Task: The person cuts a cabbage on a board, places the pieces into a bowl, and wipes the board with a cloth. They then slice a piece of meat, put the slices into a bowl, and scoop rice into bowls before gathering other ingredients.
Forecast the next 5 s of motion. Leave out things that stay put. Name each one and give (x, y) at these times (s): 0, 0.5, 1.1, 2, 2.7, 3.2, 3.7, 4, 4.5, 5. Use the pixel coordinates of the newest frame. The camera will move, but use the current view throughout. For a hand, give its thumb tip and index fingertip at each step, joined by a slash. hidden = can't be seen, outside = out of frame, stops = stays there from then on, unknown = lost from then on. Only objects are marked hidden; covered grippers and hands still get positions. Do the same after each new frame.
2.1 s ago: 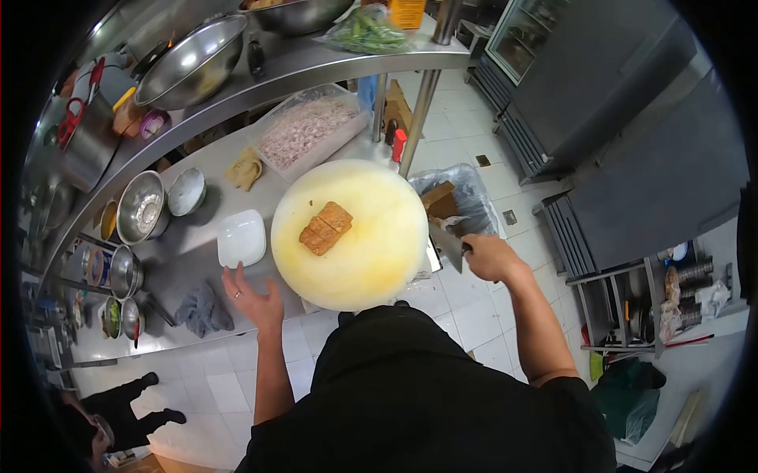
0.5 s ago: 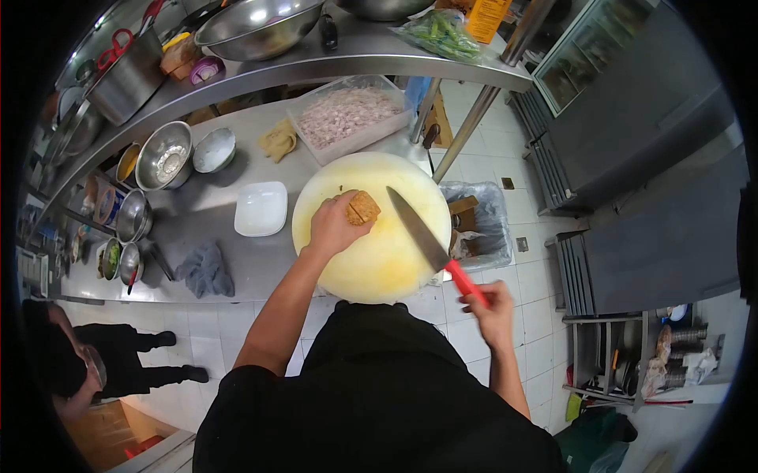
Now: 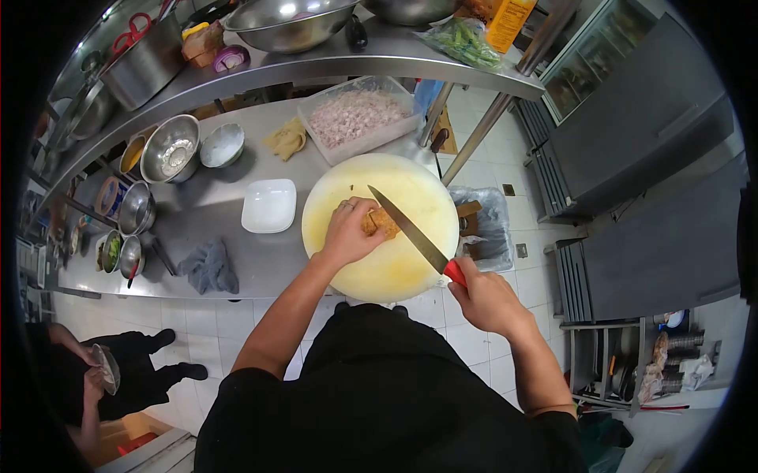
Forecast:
red-handled chef's knife: (423, 242) (420, 245) (407, 237) (443, 218) (436, 240) (436, 238) (437, 239) (436, 237) (465, 221) (451, 248)
roast pork belly: (378, 222) (378, 226) (376, 226) (371, 226) (367, 228) (371, 229) (374, 228) (384, 224) (408, 224) (410, 227)
left hand: (380, 230)/(373, 207) (378, 231)/(377, 215) (376, 230)/(374, 216) (372, 244)/(351, 208) (343, 247)/(327, 218) (370, 258)/(347, 221) (373, 264)/(353, 232) (383, 240)/(366, 210) (415, 236)/(411, 222) (413, 239)/(412, 220)
right hand: (456, 286)/(463, 268) (454, 283)/(462, 271) (435, 265)/(446, 260) (453, 270)/(465, 270) (451, 280)/(463, 279) (452, 280)/(463, 279) (452, 280)/(463, 277) (453, 280)/(464, 277) (475, 265)/(482, 263) (481, 292)/(488, 285)

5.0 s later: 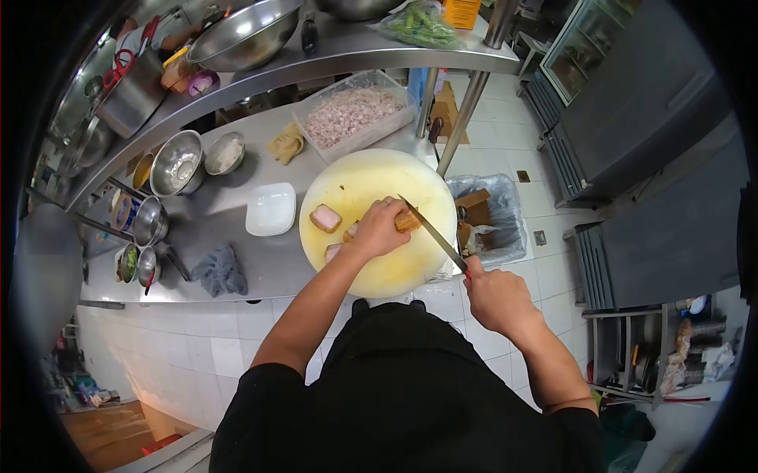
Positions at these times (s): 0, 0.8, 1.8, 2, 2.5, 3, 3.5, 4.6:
red-handled chef's knife: (439, 239) (412, 225) (413, 225) (438, 215) (457, 218) (426, 244) (408, 248) (411, 261)
roast pork belly: (403, 220) (402, 222) (402, 224) (402, 224) (401, 217) (397, 233) (391, 240) (388, 240)
left hand: (406, 233)/(404, 213) (399, 234)/(397, 218) (402, 239)/(389, 201) (413, 240)/(396, 200) (403, 233)/(394, 189) (405, 252)/(389, 231) (391, 255)/(391, 237) (386, 255)/(384, 237)
right hand: (472, 284)/(480, 277) (434, 264)/(444, 260) (432, 264)/(444, 260) (452, 262)/(463, 259) (469, 266)/(479, 263) (454, 286)/(464, 281) (431, 291)/(440, 284) (439, 304)/(451, 298)

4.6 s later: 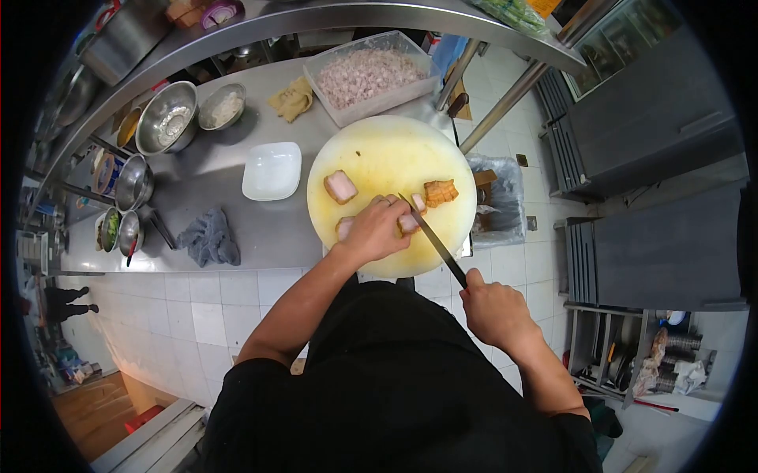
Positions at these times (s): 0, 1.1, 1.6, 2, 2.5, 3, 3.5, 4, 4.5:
red-handled chef's knife: (438, 245) (431, 239) (430, 243) (416, 231) (436, 216) (454, 226) (430, 230) (411, 241) (401, 234)
left hand: (406, 234)/(406, 215) (419, 241)/(423, 210) (403, 238)/(400, 217) (402, 236)/(399, 220) (412, 233)/(401, 197) (419, 235)/(415, 198) (374, 245)/(376, 203) (390, 244)/(390, 213) (384, 242)/(388, 220)
right hand: (465, 293)/(477, 288) (447, 278)/(458, 273) (459, 295)/(471, 291) (438, 279)/(448, 275) (454, 273)/(466, 271) (470, 281)/(481, 277) (447, 290)/(459, 287) (431, 299)/(444, 298) (410, 285)/(423, 284)

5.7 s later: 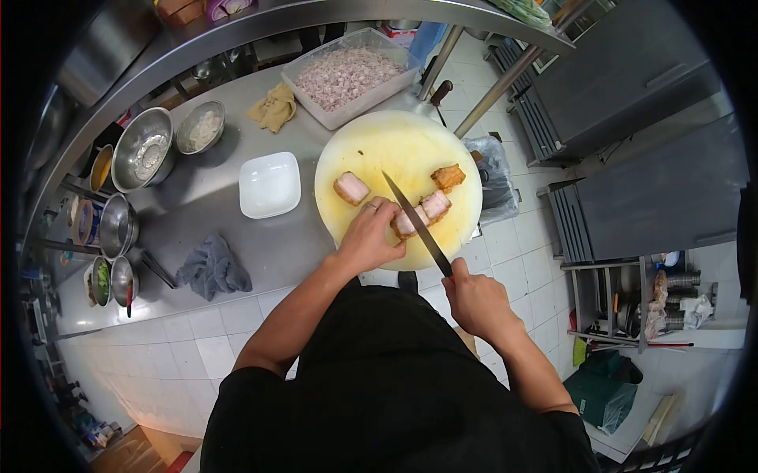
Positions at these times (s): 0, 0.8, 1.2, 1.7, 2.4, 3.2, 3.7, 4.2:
red-handled chef's knife: (422, 229) (416, 220) (408, 212) (386, 226) (387, 234) (386, 243) (397, 168) (378, 143)
roast pork belly: (420, 214) (418, 215) (410, 214) (404, 217) (404, 216) (402, 216) (396, 217) (422, 210)
left hand: (400, 240)/(396, 214) (399, 242)/(397, 216) (360, 227)/(355, 202) (366, 233)/(361, 212) (362, 235)/(356, 214) (356, 238)/(350, 220) (362, 240)/(351, 207) (387, 207)/(379, 185)
right hand: (448, 282)/(461, 280) (433, 273)/(448, 272) (431, 269)/(444, 265) (413, 270)/(423, 263) (419, 278)/(431, 270) (422, 289)/(436, 281) (430, 219)/(444, 212) (435, 150)/(427, 138)

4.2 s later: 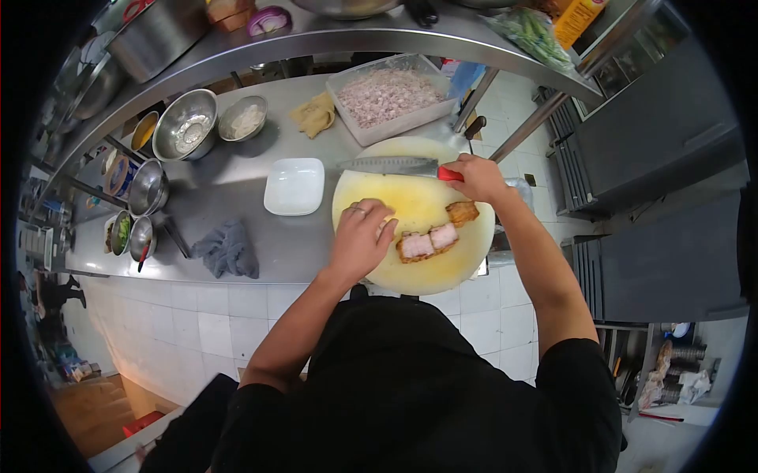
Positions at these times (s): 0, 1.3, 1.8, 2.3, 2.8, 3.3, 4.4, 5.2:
roast pork belly: (424, 239) (447, 232) (433, 239) (420, 246) (397, 223) (368, 229) (292, 186) (286, 178)
left hand: (393, 230)/(388, 207) (441, 250)/(448, 205) (428, 256)/(428, 205) (417, 271)/(409, 240) (386, 248)/(380, 217) (365, 257)/(351, 217) (265, 203)/(258, 207) (274, 205)/(271, 215)
right hand: (454, 183)/(448, 170) (461, 246)/(452, 214) (443, 249)/(446, 216) (433, 263)/(439, 229) (410, 238)/(409, 201) (381, 251)/(380, 202) (296, 199)/(299, 171) (283, 191)/(285, 165)

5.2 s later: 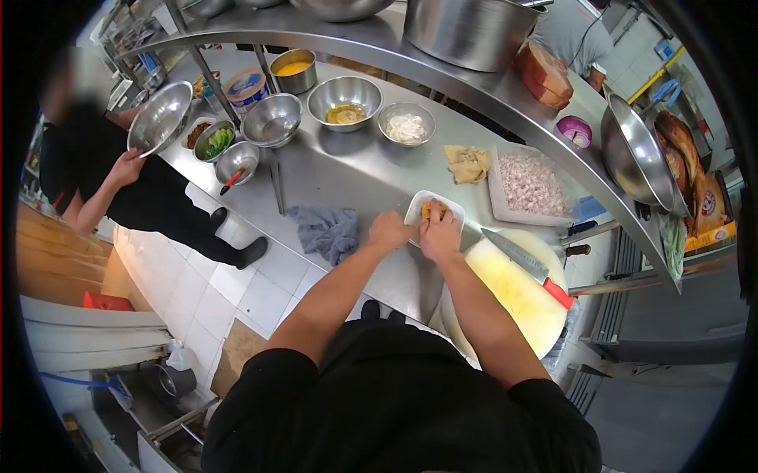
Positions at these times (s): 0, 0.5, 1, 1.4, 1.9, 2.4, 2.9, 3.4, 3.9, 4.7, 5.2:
roast pork belly: (432, 212) (437, 211) (430, 210) (424, 212) (378, 240) (249, 305) (153, 320) (109, 307) (82, 270) (71, 193) (79, 166)
white square dish: (434, 218) (437, 219) (438, 218) (432, 216) (377, 240) (246, 306) (151, 320) (107, 307) (81, 270) (70, 193) (78, 165)
left hand: (409, 229)/(399, 234) (413, 230)/(405, 242) (421, 223)/(412, 233) (408, 226)/(402, 220) (349, 259)/(344, 250) (235, 333)/(236, 325) (152, 344)/(152, 337) (110, 326)/(111, 324) (82, 284)/(83, 284) (69, 202)/(70, 203) (76, 174)/(77, 174)
right hand: (424, 222)/(436, 200) (428, 218)/(438, 200) (425, 215)/(435, 199) (425, 208)/(434, 192) (411, 230)/(409, 235) (269, 292)/(274, 299) (201, 282)/(204, 281) (134, 242)/(138, 237) (153, 217)/(155, 215) (88, 166)/(90, 166) (118, 162)/(120, 163)

